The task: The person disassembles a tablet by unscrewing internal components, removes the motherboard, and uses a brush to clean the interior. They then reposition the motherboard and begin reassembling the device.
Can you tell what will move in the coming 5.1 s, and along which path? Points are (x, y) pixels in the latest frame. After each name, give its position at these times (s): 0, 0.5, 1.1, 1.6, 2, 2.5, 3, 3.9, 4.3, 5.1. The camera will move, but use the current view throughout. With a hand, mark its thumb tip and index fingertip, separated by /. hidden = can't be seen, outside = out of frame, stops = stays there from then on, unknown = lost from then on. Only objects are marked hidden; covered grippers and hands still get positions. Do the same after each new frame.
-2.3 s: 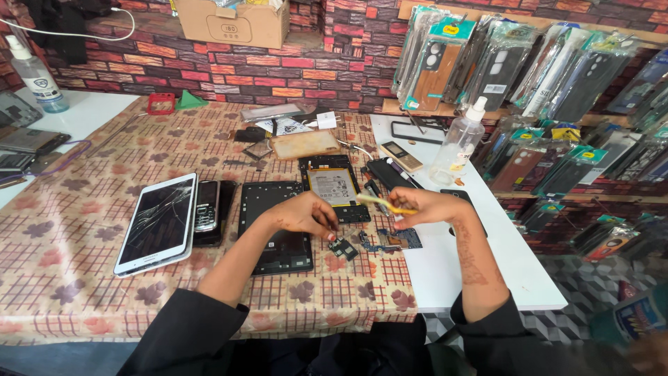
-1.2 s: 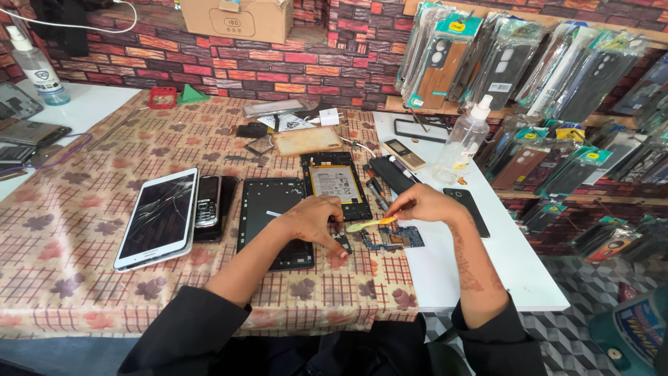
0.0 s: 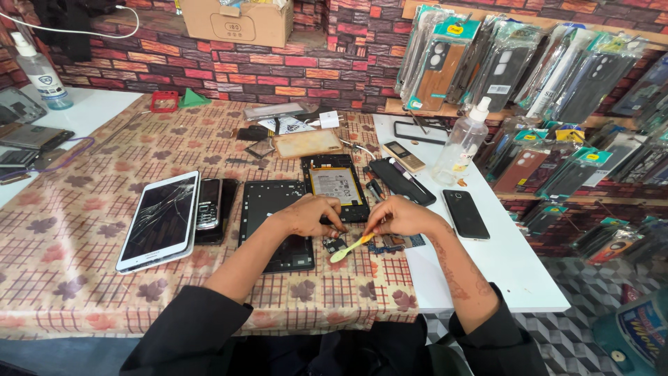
yellow toothbrush: (360, 241) (370, 236) (367, 224) (380, 196) (383, 184) (381, 228) (373, 236) (359, 237) (360, 226) (390, 172)
small dark circuit board: (335, 245) (338, 246) (339, 247) (342, 243) (337, 226) (340, 248) (339, 249) (338, 251) (339, 247) (349, 230)
left hand: (335, 241)/(342, 231) (334, 240)/(341, 230) (333, 238)/(340, 229) (339, 260)/(331, 228) (344, 241)/(337, 226) (342, 234)/(335, 225) (334, 251)/(340, 237) (330, 245)/(341, 233) (323, 252)/(336, 228) (342, 243)/(345, 226)
right hand: (376, 235)/(366, 233) (383, 227)/(373, 224) (383, 217)/(374, 215) (392, 195)/(385, 191) (395, 185)/(388, 181) (391, 224)/(386, 220) (383, 231)/(379, 224) (369, 233)/(365, 225) (369, 223)/(366, 216) (398, 174)/(397, 169)

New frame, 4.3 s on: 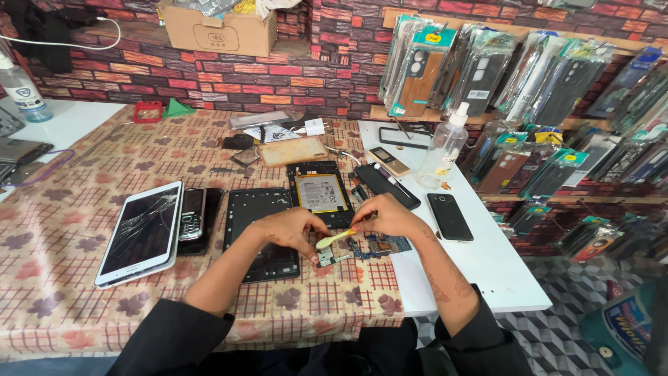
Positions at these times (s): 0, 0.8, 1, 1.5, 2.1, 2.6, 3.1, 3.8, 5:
yellow toothbrush: (347, 234) (374, 179) (386, 166) (365, 227) (379, 220) (365, 195) (350, 202) (345, 208) (352, 194)
small dark circuit board: (326, 256) (335, 238) (351, 243) (378, 269) (387, 252) stops
blue motherboard: (382, 245) (382, 245) (382, 245) (382, 245) (409, 240) (405, 236) stops
open tablet body with battery: (319, 193) (319, 193) (319, 193) (320, 194) (322, 195) (343, 245) (342, 244) (336, 243) (337, 242)
left hand: (311, 261)/(324, 237) (330, 251)/(332, 234) (349, 257)/(350, 235) (324, 235)/(326, 212) (325, 240)/(327, 221) (333, 277)/(333, 274) (284, 252)/(279, 181) (284, 260)/(287, 189) (287, 209)/(285, 198)
right hand: (356, 231)/(352, 223) (382, 181)/(381, 176) (393, 171)/(392, 166) (375, 261)/(354, 230) (395, 248)/(377, 224) (380, 206)/(370, 198) (371, 253)/(352, 208) (354, 249)/(346, 212) (364, 198)/(358, 192)

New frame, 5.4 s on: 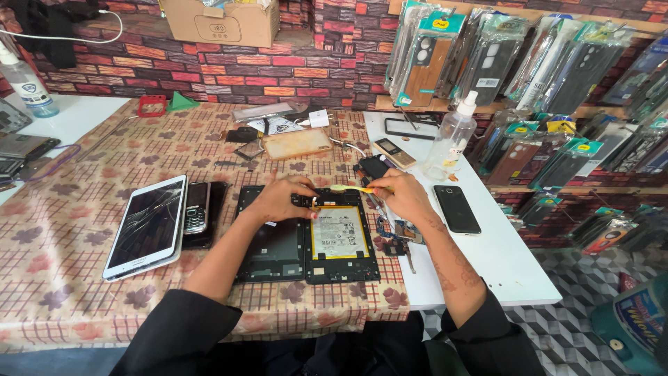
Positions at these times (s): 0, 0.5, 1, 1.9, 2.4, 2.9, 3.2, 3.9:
yellow toothbrush: (362, 189) (373, 191) (381, 198) (351, 199) (359, 198) (331, 195) (333, 195) (345, 190)
left hand: (312, 220)/(311, 200) (331, 224)/(337, 201) (338, 253)/(340, 220) (334, 265)/(336, 217) (352, 278)/(337, 217) stops
right hand: (374, 192)/(369, 185) (384, 193)/(380, 188) (392, 197)/(386, 191) (365, 199)/(358, 195) (370, 199)/(363, 194) (348, 196)/(338, 190) (348, 196)/(339, 190) (356, 191)/(347, 186)

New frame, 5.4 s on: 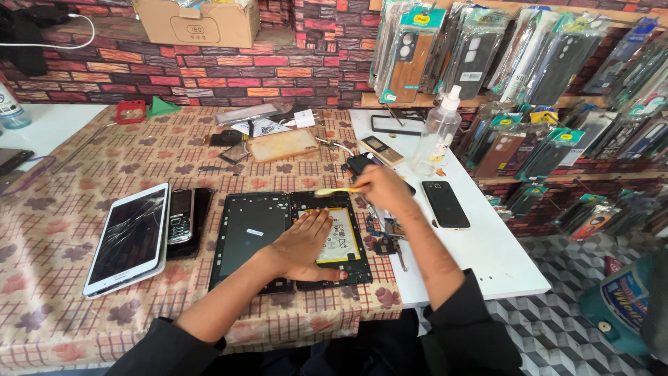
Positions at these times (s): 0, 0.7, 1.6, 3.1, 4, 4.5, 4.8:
yellow toothbrush: (349, 189) (328, 197) (349, 192) (378, 224) (315, 196) (307, 224) (347, 171)
left hand: (343, 277)/(326, 218) (344, 277)/(327, 218) (343, 276)/(327, 218) (321, 222)/(331, 205) (284, 195)/(289, 191) (292, 197)/(291, 192) (304, 207)/(300, 200)
right hand: (360, 188)/(354, 186) (341, 200)/(331, 194) (356, 196)/(347, 192) (387, 224)/(377, 219) (349, 203)/(333, 197) (348, 221)/(334, 223) (369, 185)/(362, 174)

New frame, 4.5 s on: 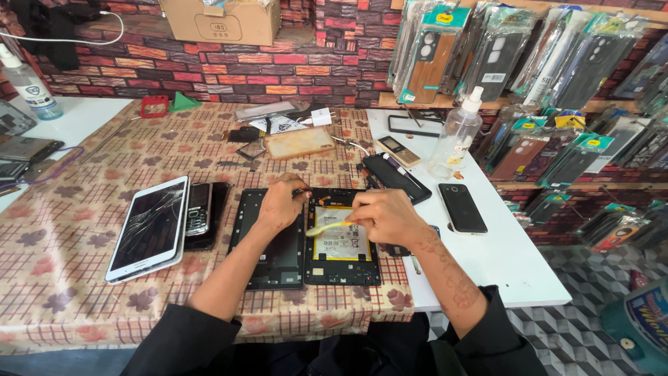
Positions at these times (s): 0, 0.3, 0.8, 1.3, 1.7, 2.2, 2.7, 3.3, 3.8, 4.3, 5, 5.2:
yellow toothbrush: (339, 225) (374, 173) (406, 179) (404, 187) stops
blue motherboard: (428, 233) (428, 233) (428, 233) (428, 233) (428, 233) (428, 233) (416, 233) (412, 209) (333, 190) (328, 194) (334, 196) (337, 195)
small screwdriver: (380, 198) (380, 198) (380, 198) (380, 198) (393, 188) (407, 175) (461, 209) (464, 182) (374, 176) (371, 182) (370, 186) (369, 189)
left hand: (308, 195)/(308, 190) (319, 205)/(316, 198) (317, 209)/(323, 207) (316, 220)/(319, 219) (314, 221)/(319, 219) (314, 222)/(319, 219) (314, 223)/(319, 221) (315, 223)/(321, 220) (293, 202)/(304, 181) (299, 208)/(308, 186) (298, 209)/(310, 190) (300, 212)/(318, 196)
right hand: (363, 221)/(349, 222) (386, 185)/(379, 175) (415, 193)/(416, 186) (377, 208)/(388, 200) (388, 190)/(388, 188) (411, 167)/(403, 167) (433, 245)/(438, 229) (434, 214)/(448, 199) (362, 183)/(370, 179) (361, 187)/(370, 186) (362, 193)/(368, 189) (361, 196)/(367, 191)

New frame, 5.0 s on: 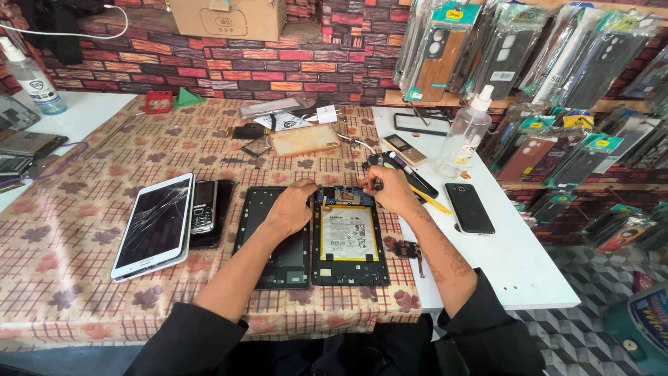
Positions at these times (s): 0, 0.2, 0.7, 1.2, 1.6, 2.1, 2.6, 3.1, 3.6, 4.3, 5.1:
small screwdriver: (377, 185) (376, 188) (372, 192) (366, 194) (365, 193) (362, 189) (359, 185) (361, 183) (363, 184) (354, 187) (413, 245)
left hand: (304, 207)/(316, 188) (305, 211)/(324, 194) (307, 203)/(317, 186) (306, 207)/(317, 195) (309, 206)/(322, 196) (308, 213)/(336, 198) (311, 211)/(335, 205) (311, 215)/(333, 205) (308, 214)/(336, 201) (313, 210)/(338, 202) (304, 218)/(332, 201)
right hand: (368, 192)/(374, 187) (367, 195)/(373, 190) (367, 195)/(368, 192) (361, 199)/(360, 195) (349, 201)/(357, 197) (347, 201)/(356, 194) (347, 203)/(357, 191) (347, 201)/(357, 191) (345, 201)/(357, 189) (346, 204)/(351, 192) (401, 261)/(401, 240)

